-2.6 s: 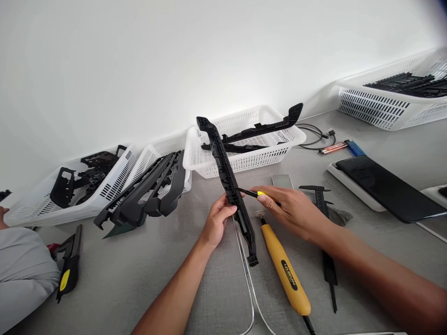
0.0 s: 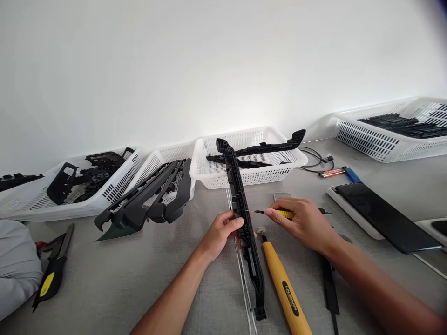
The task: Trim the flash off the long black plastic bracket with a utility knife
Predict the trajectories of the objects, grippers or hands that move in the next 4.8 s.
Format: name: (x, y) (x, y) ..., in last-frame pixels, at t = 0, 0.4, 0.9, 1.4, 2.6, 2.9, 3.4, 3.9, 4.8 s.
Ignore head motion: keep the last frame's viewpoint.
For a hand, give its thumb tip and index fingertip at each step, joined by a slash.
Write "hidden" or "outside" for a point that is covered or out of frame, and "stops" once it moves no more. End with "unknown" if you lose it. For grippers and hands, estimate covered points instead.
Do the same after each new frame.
long black plastic bracket: (243, 220) (242, 223) (241, 226) (241, 228) (245, 230) (244, 230) (241, 229) stops
slim yellow and black utility knife: (285, 214) (284, 214) (285, 214) (282, 214) (271, 218) (271, 217) (280, 216) (281, 216) (285, 220)
left hand: (246, 217)/(254, 217) (244, 218)/(250, 211) (244, 217)/(250, 213) (245, 219)/(251, 215) (251, 221)/(250, 226) (250, 221)/(249, 225) stops
right hand: (264, 210)/(272, 220) (266, 210)/(273, 220) (263, 210)/(274, 223) (263, 211)/(269, 222) (258, 210)/(274, 228) (259, 210)/(275, 228) (260, 211)/(270, 224) (262, 211)/(273, 224) (263, 218)/(275, 230)

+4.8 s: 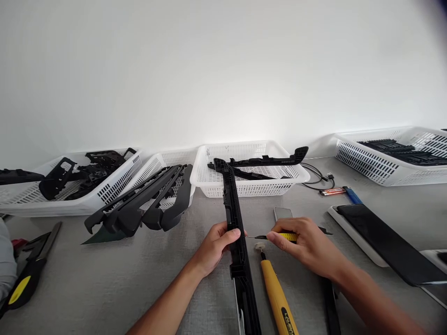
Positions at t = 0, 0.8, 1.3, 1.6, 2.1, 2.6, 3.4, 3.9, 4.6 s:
long black plastic bracket: (238, 245) (243, 251) (243, 259) (242, 260) (244, 263) (245, 265) (250, 268) stops
slim yellow and black utility knife: (287, 237) (289, 230) (288, 233) (290, 232) (290, 226) (287, 232) (283, 229) (279, 227) (281, 222)
left hand: (243, 230)/(247, 237) (251, 237)/(255, 236) (250, 237)/(254, 237) (242, 225)/(252, 237) (246, 233)/(254, 248) (245, 230)/(257, 247) (252, 238)/(262, 248) stops
right hand: (265, 234)/(276, 248) (267, 223)/(277, 238) (266, 225)/(276, 239) (267, 224)/(278, 239) (270, 219)/(278, 234) (266, 225)/(274, 239) (267, 222)/(270, 235) (269, 219)/(287, 238) (270, 214)/(288, 237)

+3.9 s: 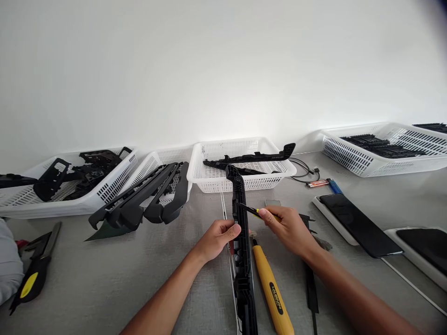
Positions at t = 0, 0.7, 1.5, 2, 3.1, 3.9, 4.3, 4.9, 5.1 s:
long black plastic bracket: (242, 251) (243, 252) (237, 250) (234, 251) (235, 259) (235, 261) stops
slim yellow and black utility knife: (267, 216) (269, 212) (272, 221) (275, 219) (275, 221) (274, 218) stops
left hand: (243, 225)/(253, 235) (243, 224)/(252, 234) (233, 214)/(243, 217) (232, 213)/(240, 211) (238, 223)/(227, 233) (240, 225)/(239, 236) (236, 220)/(245, 226) (229, 211)/(245, 232) (232, 213)/(246, 235)
right hand: (258, 209)/(275, 225) (259, 205)/(275, 224) (254, 215)/(261, 227) (256, 213)/(263, 225) (256, 216)/(264, 228) (256, 213)/(260, 221) stops

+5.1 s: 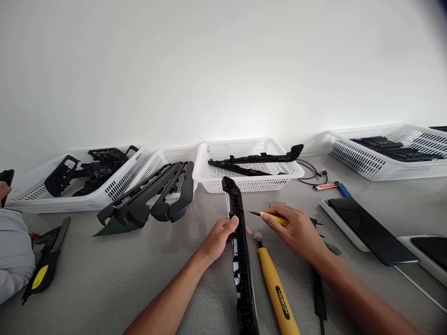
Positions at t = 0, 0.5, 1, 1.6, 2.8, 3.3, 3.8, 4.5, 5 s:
long black plastic bracket: (242, 265) (243, 264) (242, 265) (241, 267) (240, 274) stops
slim yellow and black utility knife: (278, 219) (272, 226) (278, 217) (280, 220) (281, 226) (282, 222) (280, 222) (274, 221) (260, 230)
left hand: (238, 213)/(252, 236) (236, 215)/(250, 239) (239, 215)/(253, 235) (232, 210)/(250, 229) (232, 209)/(245, 225) (234, 212)/(240, 231) (236, 211)/(238, 236) (233, 210)/(241, 230) (232, 210)/(237, 223)
right hand: (262, 214)/(264, 221) (258, 221)/(266, 235) (261, 213)/(263, 221) (261, 216)/(264, 225) (261, 222)/(266, 232) (263, 217)/(267, 225) (263, 218)/(268, 226) (260, 216)/(262, 226) (254, 228)/(241, 214)

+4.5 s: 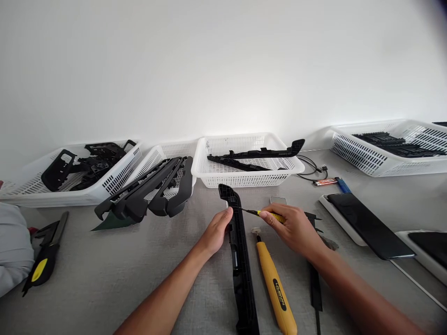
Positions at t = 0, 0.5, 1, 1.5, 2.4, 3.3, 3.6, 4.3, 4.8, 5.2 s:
slim yellow and black utility knife: (272, 216) (259, 225) (260, 220) (261, 220) (259, 224) (261, 221) (264, 216) (266, 222) (264, 217) (262, 216)
left hand: (231, 205)/(240, 225) (231, 205)/(236, 218) (236, 206)/(241, 216) (235, 208)/(240, 218) (233, 209)/(235, 220) (238, 210)/(245, 220) (242, 213)/(251, 221) (238, 214)/(248, 222) (244, 216)/(249, 226) (246, 218)/(250, 228)
right hand: (259, 211)/(260, 221) (253, 223)/(240, 209) (255, 218)/(242, 209) (256, 217)/(244, 208) (256, 223)/(243, 216) (257, 222)/(244, 214) (261, 216)/(248, 208) (260, 220)/(248, 216) (260, 217)/(246, 210) (259, 216)/(245, 207)

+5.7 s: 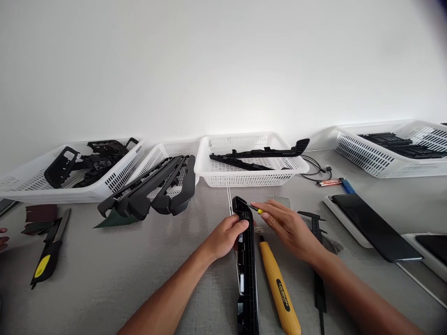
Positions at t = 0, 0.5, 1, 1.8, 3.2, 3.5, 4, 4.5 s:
long black plastic bracket: (247, 279) (242, 272) (238, 265) (241, 274) (245, 316) (246, 312) (245, 311) (239, 313)
slim yellow and black utility knife: (265, 214) (267, 212) (261, 211) (255, 216) (268, 233) (269, 234) (272, 242) (273, 248)
black caliper: (318, 261) (310, 254) (303, 256) stops
left hand: (251, 219)/(252, 231) (234, 204)/(241, 209) (236, 203)/(242, 205) (240, 228)/(242, 220) (248, 256)/(237, 221) (248, 255)/(236, 222) (246, 254)/(236, 222) (236, 245)/(236, 239)
right hand: (263, 215)/(248, 204) (261, 212)/(254, 203) (260, 215)/(251, 208) (252, 219)/(246, 215) (262, 232)/(257, 230) (265, 235)/(259, 232) (269, 244)/(261, 239) (269, 247)/(262, 247)

